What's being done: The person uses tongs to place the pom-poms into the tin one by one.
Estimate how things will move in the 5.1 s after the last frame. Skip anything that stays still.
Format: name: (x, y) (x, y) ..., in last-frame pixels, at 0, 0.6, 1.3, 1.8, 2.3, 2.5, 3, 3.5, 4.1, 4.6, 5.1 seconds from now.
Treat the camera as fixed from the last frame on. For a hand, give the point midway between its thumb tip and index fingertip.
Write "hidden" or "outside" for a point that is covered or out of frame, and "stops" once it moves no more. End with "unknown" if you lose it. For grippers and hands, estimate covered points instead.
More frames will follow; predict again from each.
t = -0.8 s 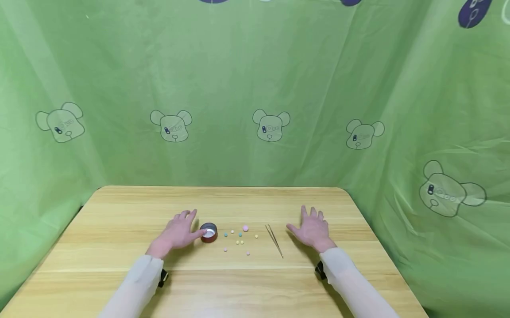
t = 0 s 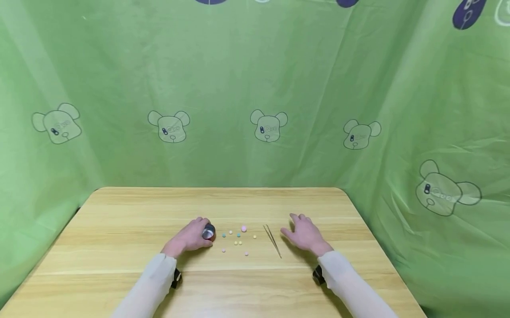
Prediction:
metal tweezers: (273, 240) (273, 240) (273, 239) (273, 237) (273, 234) (272, 233) (270, 234) (269, 235) (269, 236) (267, 229) (257, 223)
small yellow pom-pom: (254, 237) (254, 237) (254, 237) (254, 237) (254, 237) (254, 237) (254, 237) (254, 237) (255, 236) (253, 230) (242, 223)
right hand: (298, 220) (285, 232) (282, 234) (282, 234) (284, 234) (284, 233) (282, 234) (281, 235) (280, 235) (277, 230) (267, 223)

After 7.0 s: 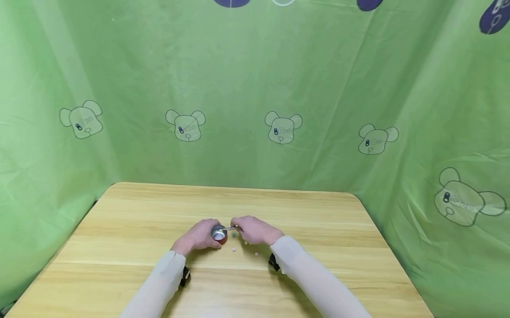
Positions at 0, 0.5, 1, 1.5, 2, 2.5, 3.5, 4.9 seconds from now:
metal tweezers: (234, 228) (233, 228) (233, 226) (247, 228) (266, 244) (269, 250) (270, 247) (273, 246)
right hand: (247, 228) (245, 228) (245, 227) (259, 228) (278, 243) (282, 250) (282, 248) (285, 246)

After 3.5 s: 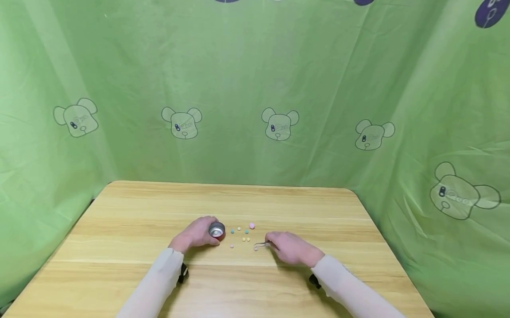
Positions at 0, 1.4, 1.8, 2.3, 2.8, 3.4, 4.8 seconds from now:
metal tweezers: (268, 244) (270, 242) (266, 234) (260, 225) (250, 220) (237, 219) (231, 223)
small pink pom-pom: (256, 248) (258, 246) (254, 236) (247, 227) (237, 221) (225, 220) hidden
right hand: (280, 245) (283, 243) (278, 235) (271, 225) (261, 221) (251, 220) (243, 225)

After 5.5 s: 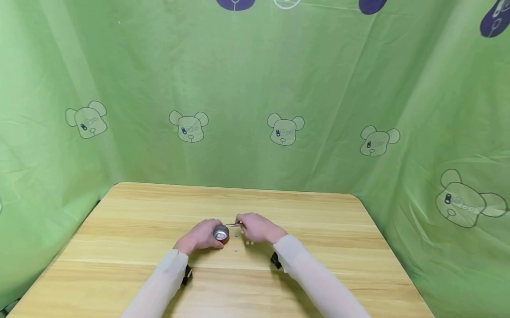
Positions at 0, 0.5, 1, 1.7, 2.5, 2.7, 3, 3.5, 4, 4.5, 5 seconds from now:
metal tweezers: (238, 223) (257, 228) (264, 237) (266, 240) stops
right hand: (251, 225) (268, 229) (274, 237) (277, 240) stops

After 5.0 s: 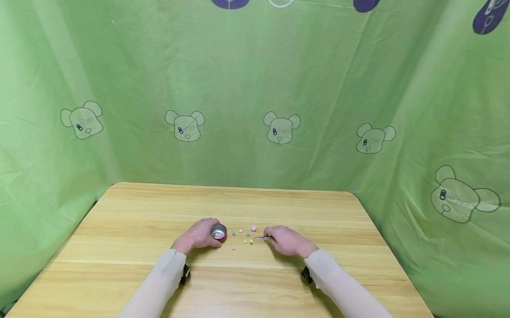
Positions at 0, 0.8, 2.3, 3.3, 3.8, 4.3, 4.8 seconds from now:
metal tweezers: (265, 238) (265, 232) (237, 225) (233, 229) (236, 230) (238, 228) (235, 231)
small yellow pom-pom: (251, 241) (250, 234) (222, 227) (218, 232) hidden hidden hidden
right hand: (278, 239) (276, 232) (249, 225) (245, 229) stops

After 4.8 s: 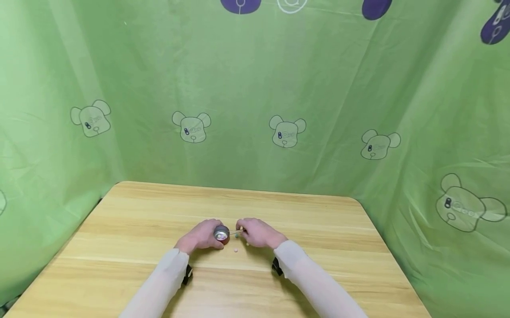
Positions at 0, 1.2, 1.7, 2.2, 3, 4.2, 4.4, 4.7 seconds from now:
metal tweezers: (238, 232) (255, 228) (271, 229) (270, 229) (270, 228) (270, 228) (269, 226) (266, 225)
right hand: (251, 231) (267, 229) (281, 229) (280, 230) (280, 229) (280, 229) (279, 227) (276, 225)

